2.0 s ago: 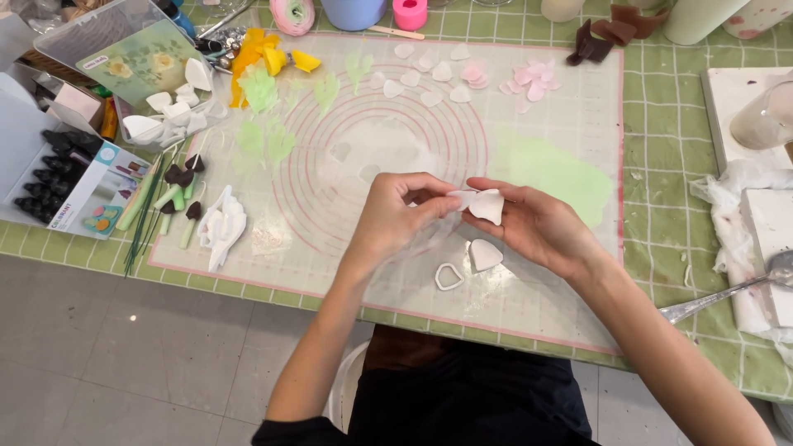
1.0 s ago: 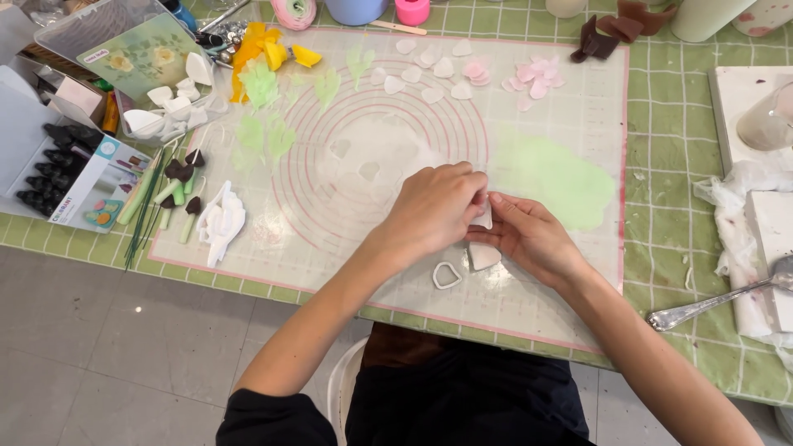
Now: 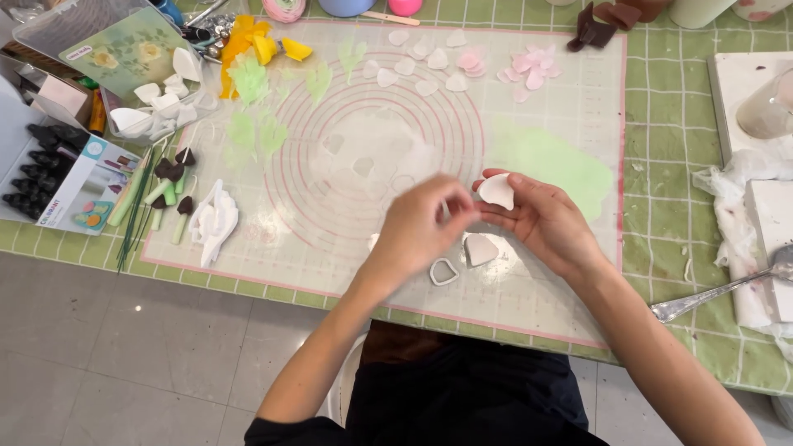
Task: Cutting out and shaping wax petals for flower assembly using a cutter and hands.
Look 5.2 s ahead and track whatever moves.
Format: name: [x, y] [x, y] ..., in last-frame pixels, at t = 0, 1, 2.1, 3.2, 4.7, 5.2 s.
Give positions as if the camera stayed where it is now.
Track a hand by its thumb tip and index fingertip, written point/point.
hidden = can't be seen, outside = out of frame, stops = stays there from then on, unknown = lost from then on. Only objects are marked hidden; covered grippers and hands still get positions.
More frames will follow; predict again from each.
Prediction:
white concave petal mold half: [497, 191] [487, 201] [487, 205] [491, 195] [501, 182] [503, 183]
white convex petal mold half: [481, 250] [481, 250] [481, 250] [481, 250] [482, 210] [493, 193]
thin white wax petal: [497, 193] [485, 202] [485, 207] [487, 197] [501, 184] hidden
left hand: [478, 220]/[466, 208] [484, 190]/[474, 191] [489, 197]/[479, 192] [479, 184]/[476, 183] [489, 235]/[480, 194] [497, 214]/[495, 176]
right hand: [519, 175]/[485, 176] [521, 173]/[475, 187] [507, 185]/[476, 193] [518, 175]/[480, 178] [529, 169]/[492, 167] [507, 186]/[482, 177]

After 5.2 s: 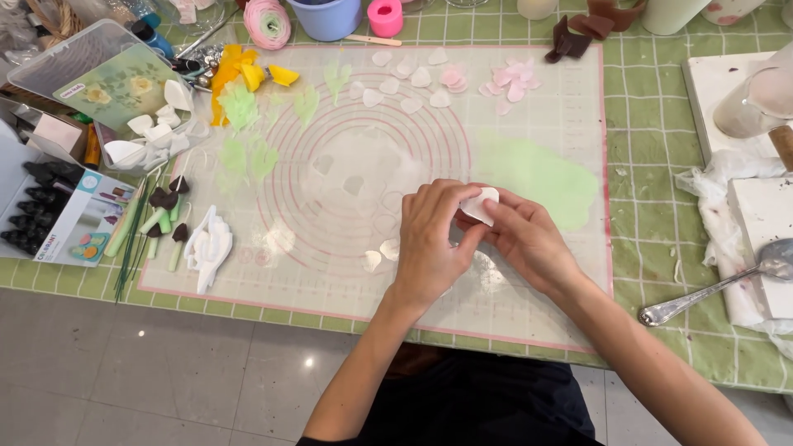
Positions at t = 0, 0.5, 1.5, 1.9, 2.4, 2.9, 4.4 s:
white concave petal mold half: [488, 197] [480, 200] [487, 217] [489, 207] [481, 217] [485, 213] [492, 203]
white convex petal mold half: [478, 207] [479, 212] [483, 223] [483, 217] [474, 225] [478, 221] [449, 262]
left hand: [483, 227]/[478, 191] [480, 229]/[464, 184] [482, 228]/[477, 209] [483, 225]/[477, 196] [479, 215]/[488, 202] [478, 207]/[487, 197] [466, 240]/[452, 210]
right hand: [492, 200]/[468, 192] [492, 220]/[472, 191] [488, 226]/[481, 211] [491, 220]/[482, 200] [484, 229]/[473, 209] [486, 224]/[476, 202] [515, 194]/[483, 183]

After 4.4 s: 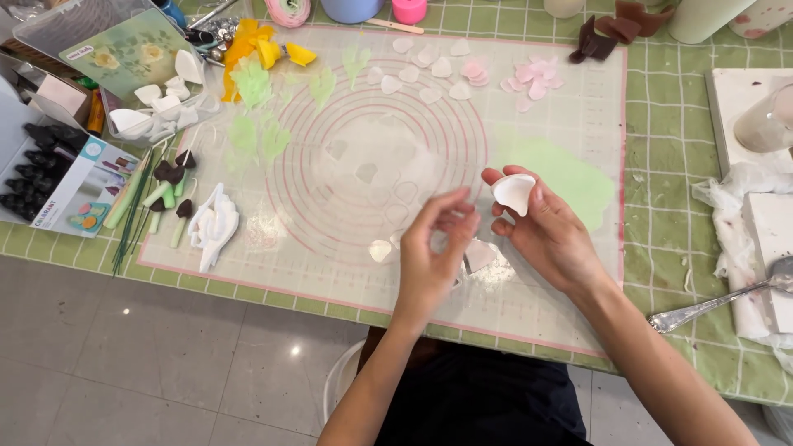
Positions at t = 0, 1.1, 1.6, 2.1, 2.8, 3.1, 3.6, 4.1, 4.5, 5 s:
white concave petal mold half: [514, 193] [502, 219] [502, 212] [501, 206] [501, 200] [503, 195] [507, 195] [518, 192] [511, 196] [510, 197]
thin white wax petal: [513, 196] [500, 220] [500, 214] [499, 209] [496, 204] [496, 201] [498, 199] [426, 123] hidden hidden
left hand: [487, 228]/[475, 197] [477, 207]/[479, 202] [486, 206]/[483, 198] [489, 211]/[484, 200] [509, 214]/[487, 214] [504, 220]/[494, 211] [500, 217]/[497, 211] [416, 124]/[420, 123] [392, 39]/[384, 39] [381, 50]/[383, 48]
right hand: [540, 185]/[506, 172] [534, 196]/[503, 208] [532, 199]/[505, 200] [530, 197]/[506, 201] [529, 201]/[514, 206] [528, 199]/[516, 205] [527, 202]/[516, 200] [547, 191]/[524, 183] [538, 196]/[520, 192] [536, 196]/[515, 191]

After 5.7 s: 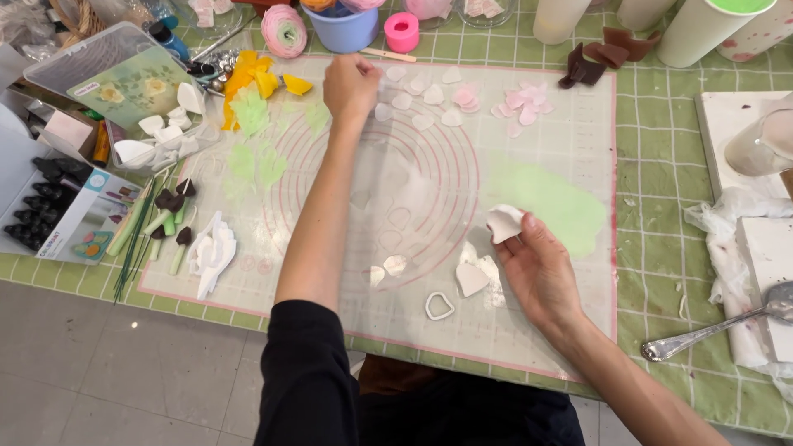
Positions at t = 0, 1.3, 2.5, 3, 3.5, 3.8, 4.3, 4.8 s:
white concave petal mold half: [504, 223] [527, 255] hidden hidden hidden hidden hidden hidden
white petal outline cutter: [439, 306] hidden [335, 194] [338, 192] [342, 190] [342, 190] [339, 196] [341, 198]
left hand: [378, 72]/[372, 73] [442, 337]/[436, 305] [326, 199]/[323, 175] [336, 201]/[332, 182] [339, 196]/[332, 185] [339, 196]/[334, 186] [341, 208]/[337, 182] [342, 213]/[340, 192]
right hand: [532, 216]/[508, 210] [530, 223]/[514, 218] [344, 200]/[338, 180] [344, 200]/[344, 185] [347, 197]/[352, 190] [346, 197]/[352, 192] [360, 202]/[352, 178] [363, 207]/[350, 182]

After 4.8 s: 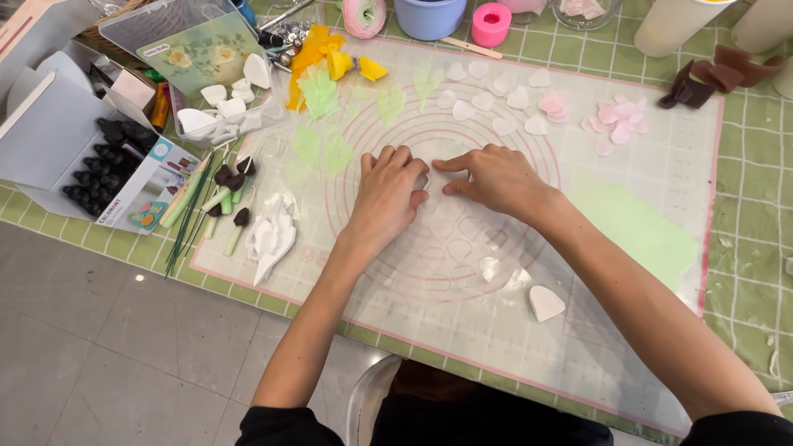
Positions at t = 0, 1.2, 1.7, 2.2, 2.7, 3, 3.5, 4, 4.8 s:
white concave petal mold half: hidden hidden [599, 311] [603, 303] [596, 310] [590, 312] [582, 316] [582, 319] [579, 297]
white petal outline cutter: [420, 182] [458, 208] [533, 290] [532, 295] [531, 314] [530, 313] [527, 327] [519, 340] [518, 338]
thin white wax petal: hidden [460, 210] [535, 293] [541, 299] [538, 311] [540, 311] [536, 321] [528, 318] [531, 274]
left hand: [422, 197]/[425, 175] [460, 210]/[459, 188] [538, 296]/[540, 279] [542, 295]/[533, 282] [535, 310]/[522, 298] [537, 312]/[522, 301] [532, 329]/[535, 314] [524, 335]/[532, 326] [526, 280]/[525, 269]
right hand: [447, 195]/[434, 167] [477, 228]/[472, 189] [549, 308]/[541, 269] [556, 307]/[549, 272] [547, 315]/[534, 295] [547, 321]/[534, 307] [544, 331]/[531, 320] [543, 324]/[536, 328] [576, 274]/[550, 247]

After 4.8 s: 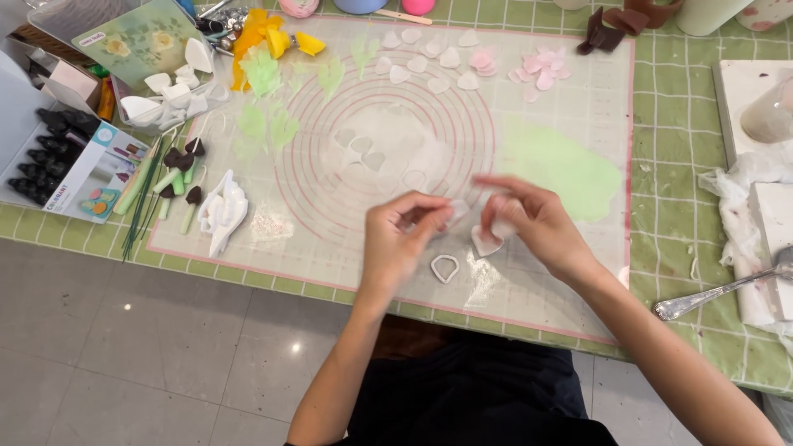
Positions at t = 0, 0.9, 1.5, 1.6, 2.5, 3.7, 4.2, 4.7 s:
white concave petal mold half: [502, 225] [495, 196] [497, 196] [495, 198] [515, 181] [529, 180] [518, 183] [519, 180]
white convex petal mold half: [486, 243] [486, 243] [486, 243] [486, 243] [492, 199] [520, 192] [510, 193] [513, 190]
thin white wax petal: [456, 211] [491, 198] [495, 198] [493, 200] [514, 183] hidden hidden hidden
left hand: [452, 216]/[451, 207] [494, 192]/[484, 193] [498, 199]/[489, 188] [495, 197]/[481, 178] [514, 219]/[498, 169] [535, 189]/[525, 162] [505, 180]/[518, 165] [516, 180]/[516, 159]
right hand: [494, 204]/[472, 185] [514, 184]/[479, 178] [515, 185]/[483, 178] [514, 187]/[480, 178] [548, 168]/[505, 162] [524, 191]/[512, 175] [512, 192]/[504, 175] [520, 186]/[505, 169]

